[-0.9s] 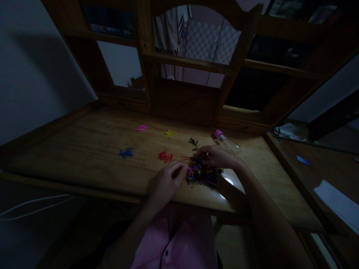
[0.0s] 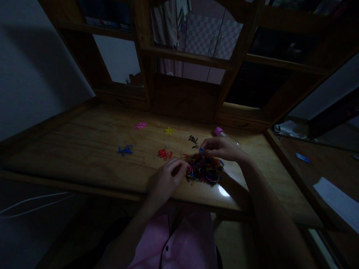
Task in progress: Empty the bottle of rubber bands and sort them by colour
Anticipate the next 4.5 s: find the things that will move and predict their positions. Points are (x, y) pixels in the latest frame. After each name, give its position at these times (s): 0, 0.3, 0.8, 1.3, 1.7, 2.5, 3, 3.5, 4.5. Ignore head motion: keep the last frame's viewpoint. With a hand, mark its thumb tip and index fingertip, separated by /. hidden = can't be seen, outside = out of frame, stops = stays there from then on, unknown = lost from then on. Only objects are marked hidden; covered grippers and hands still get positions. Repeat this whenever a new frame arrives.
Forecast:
blue rubber band: (201, 151) (202, 149) (158, 142) (129, 147) (134, 154) (134, 154) (134, 154) hidden hidden
left hand: (186, 165)/(189, 169) (186, 165)/(189, 170) (187, 168)/(187, 174) (189, 169)/(188, 177) (188, 167)/(188, 173) (200, 168)/(210, 163) (203, 161)/(207, 159) (196, 157)/(201, 153) (191, 155)/(196, 153)
right hand: (203, 153)/(202, 153) (204, 151)/(201, 151) (160, 142)/(160, 143) (133, 146)/(130, 145) (185, 121)/(185, 124) (215, 133)/(210, 134) (216, 132)/(211, 133) (209, 145)/(204, 144) (206, 152)/(201, 151)

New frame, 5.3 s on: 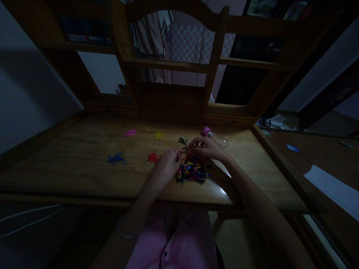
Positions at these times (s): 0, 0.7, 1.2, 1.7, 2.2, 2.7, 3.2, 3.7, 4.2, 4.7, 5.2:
red rubber band: (183, 155) (182, 154) (185, 149) (152, 156) hidden hidden hidden hidden hidden hidden hidden
black rubber band: hidden hidden hidden (156, 174) (155, 176) (154, 173) (154, 167) (183, 140) hidden hidden hidden
left hand: (180, 159)/(184, 153) (184, 156)/(183, 153) (171, 164)/(169, 158) (157, 173)/(158, 169) (156, 174)/(158, 170) (155, 172)/(155, 168) (155, 171)/(151, 165) (152, 168)/(154, 166) (153, 169)/(156, 168) (153, 171)/(155, 172) (135, 169)/(138, 167)
right hand: (193, 149)/(189, 148) (187, 156)/(185, 154) (190, 147)/(188, 149) (154, 154)/(155, 154) (176, 158)/(171, 158) (157, 152)/(153, 149) (154, 173)/(155, 170) (186, 138)/(185, 139) (177, 164)/(172, 163) (139, 153)/(135, 149) (160, 130)/(159, 130)

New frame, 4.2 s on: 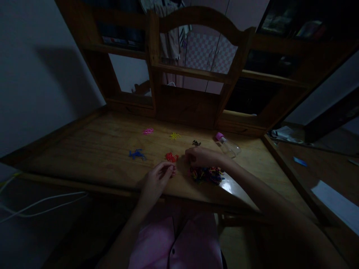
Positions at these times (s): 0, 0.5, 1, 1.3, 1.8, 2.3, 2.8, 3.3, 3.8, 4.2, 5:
left hand: (173, 167)/(175, 167) (174, 169)/(174, 170) (156, 165)/(157, 164) (160, 162)/(163, 157) (196, 178)/(200, 167) (193, 173)/(198, 167) (199, 170)/(198, 167) (198, 166)/(194, 164) (196, 168)/(195, 166) (196, 181)/(198, 177) (197, 179)/(205, 174)
right hand: (193, 165)/(188, 163) (160, 151)/(157, 147) (182, 132)/(180, 131) (220, 133)/(217, 133) (221, 140)/(216, 141) (207, 170)/(199, 165) (207, 163)/(203, 162) (207, 161)/(205, 161) (206, 161)/(206, 162) (207, 153)/(207, 157) (211, 148)/(209, 154)

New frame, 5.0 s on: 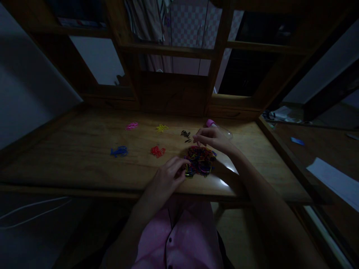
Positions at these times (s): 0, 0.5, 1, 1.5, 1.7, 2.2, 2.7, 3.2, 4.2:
blue rubber band: hidden hidden (189, 162) (185, 153) (187, 152) (187, 152) (189, 150) (188, 147) (114, 148)
left hand: (184, 172)/(192, 165) (190, 176)/(198, 177) (188, 165)/(189, 163) (186, 157)/(182, 154) (186, 158)/(183, 153) (183, 153)/(183, 154) (182, 155)/(178, 153) (181, 156)/(177, 151) (185, 166)/(184, 167)
right hand: (195, 137)/(196, 143) (195, 137)/(196, 143) (195, 139)/(195, 144) (191, 160)/(182, 150) (190, 157)/(187, 153) (189, 157)/(188, 153) (191, 154)/(191, 151) (189, 152)/(191, 148) (118, 146)/(115, 146)

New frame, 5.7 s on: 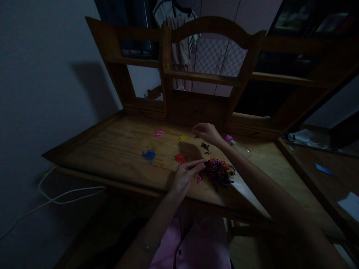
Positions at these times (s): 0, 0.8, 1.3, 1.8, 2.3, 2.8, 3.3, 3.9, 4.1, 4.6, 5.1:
black rubber band: (206, 163) (209, 146) (207, 145) hidden hidden hidden hidden hidden hidden hidden hidden
yellow rubber band: hidden hidden hidden hidden hidden hidden hidden (232, 158) (226, 151) (219, 147) (218, 145)
pink rubber band: hidden hidden hidden hidden hidden hidden hidden hidden (224, 157) (222, 154) (224, 150)
left hand: (205, 165)/(205, 160) (211, 145)/(211, 142) (205, 146)/(205, 145) (226, 158)/(230, 158) (224, 164)/(227, 165) (232, 162)/(230, 163) (231, 170)/(232, 170) (231, 159)/(229, 159) (225, 154)/(224, 154) (219, 152)/(218, 151) (221, 151)/(220, 144)
right hand: (194, 132)/(192, 131) (231, 138)/(226, 138) (237, 136)/(233, 136) (242, 135)/(238, 134) (243, 136)/(240, 134) (244, 135)/(241, 134) (241, 136)/(239, 135) (241, 136)/(238, 135) (240, 138)/(237, 135) (225, 152)/(220, 150) (225, 149)/(223, 148)

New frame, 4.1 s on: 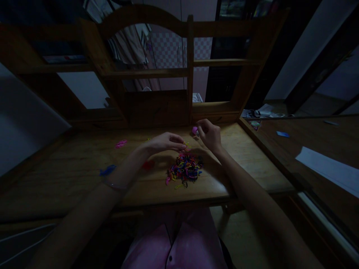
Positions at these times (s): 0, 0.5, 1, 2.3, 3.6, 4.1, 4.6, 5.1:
yellow rubber band: (187, 144) (180, 142) (178, 140) (144, 138) hidden hidden hidden hidden
pink rubber band: (186, 151) (184, 149) (184, 144) (189, 141) (194, 138) (193, 138) (193, 138) hidden
red rubber band: hidden hidden hidden hidden hidden (188, 161) (182, 156) (178, 157)
left hand: (186, 148)/(187, 147) (181, 147)/(182, 146) (182, 145)/(182, 139) (142, 139)/(143, 139) (190, 165)/(192, 166) (190, 163)/(189, 162) (182, 155)/(182, 155) (177, 157)/(176, 155)
right hand: (199, 127)/(197, 125) (184, 145)/(182, 145) (184, 143)/(184, 142) (187, 134)/(188, 139) (193, 128)/(192, 134) (192, 128)/(191, 135) (192, 129)/(190, 136) (181, 160)/(181, 159)

